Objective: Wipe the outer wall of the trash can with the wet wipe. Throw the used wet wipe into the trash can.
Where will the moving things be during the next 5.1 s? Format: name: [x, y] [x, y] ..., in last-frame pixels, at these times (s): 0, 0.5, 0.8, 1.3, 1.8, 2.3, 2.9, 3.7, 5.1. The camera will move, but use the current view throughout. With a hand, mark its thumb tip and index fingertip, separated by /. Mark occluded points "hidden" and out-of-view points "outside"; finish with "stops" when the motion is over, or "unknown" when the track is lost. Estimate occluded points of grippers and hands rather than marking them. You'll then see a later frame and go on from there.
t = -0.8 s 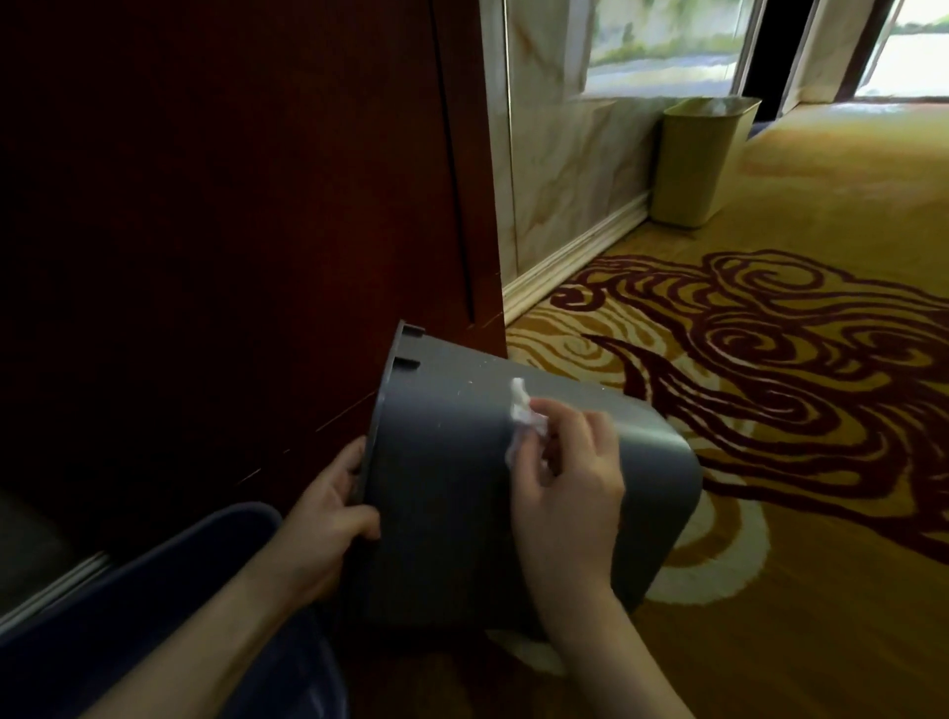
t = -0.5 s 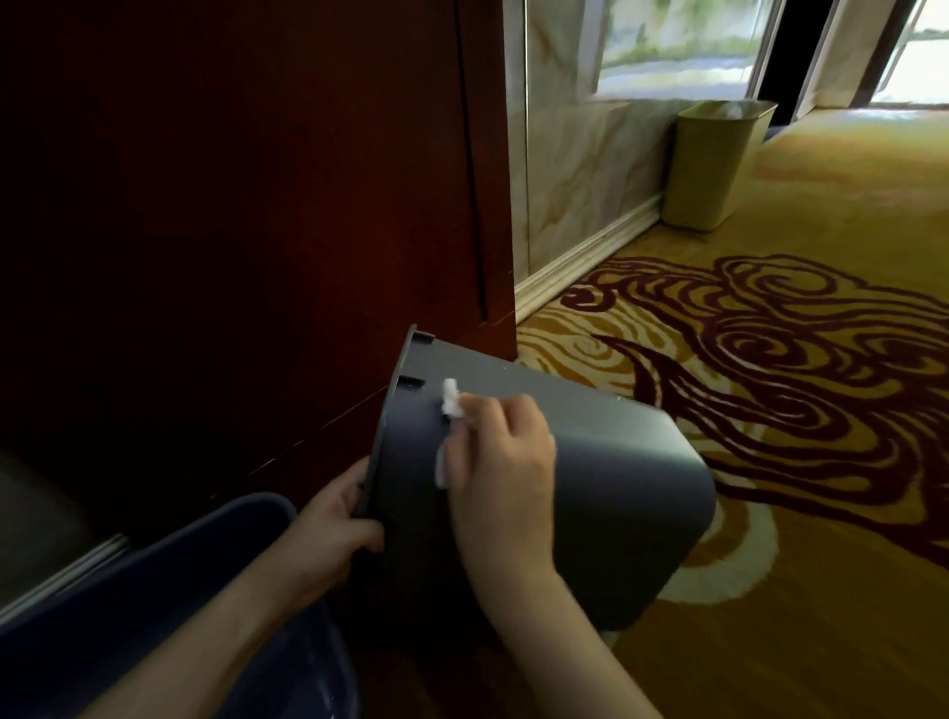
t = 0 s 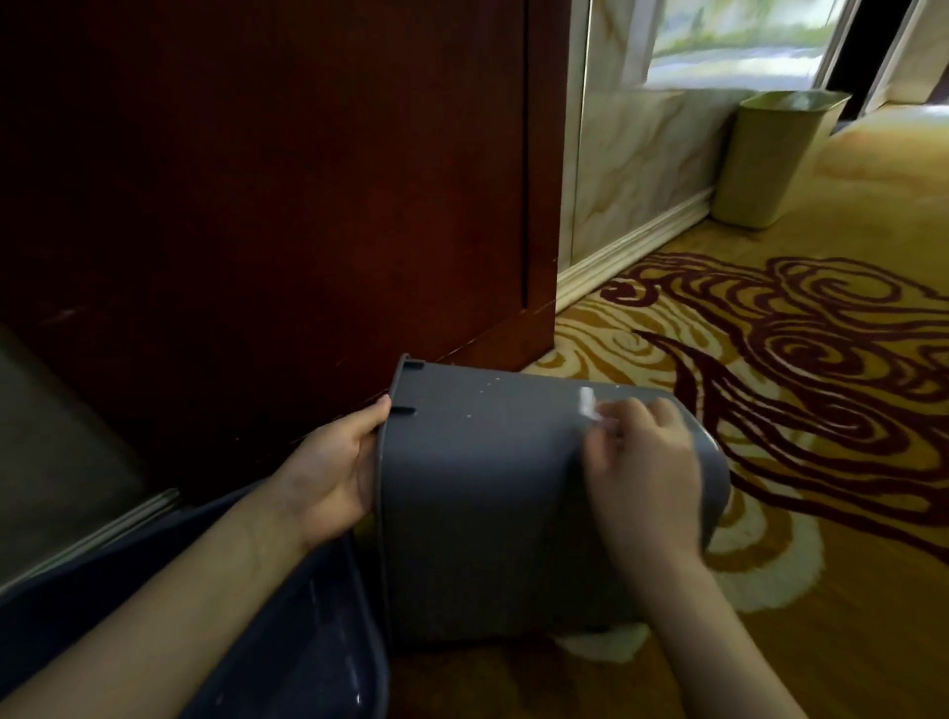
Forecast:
gray plastic trash can: [541, 497] [545, 511] [558, 500] [549, 503] [547, 506] [544, 502] [541, 495] [534, 458] [513, 493]
crumpled white wet wipe: [590, 408] [519, 419] [421, 414] [422, 458] [455, 409] [558, 421] [531, 414] [619, 371] [701, 518]
left hand: [390, 399]/[430, 409] [395, 419]/[428, 425] [393, 435]/[434, 436] [381, 438]/[429, 455] [381, 449]/[422, 450] [379, 396]/[421, 422] [423, 378]/[431, 391] [407, 370]/[440, 374] [426, 355]/[448, 397]
right hand: [596, 422]/[595, 414] [522, 405]/[530, 392] [428, 404]/[413, 383] [431, 474]/[422, 458] [456, 396]/[457, 385] [559, 410]/[566, 395] [537, 439]/[539, 428] [630, 392]/[632, 374] [717, 498]/[709, 496]

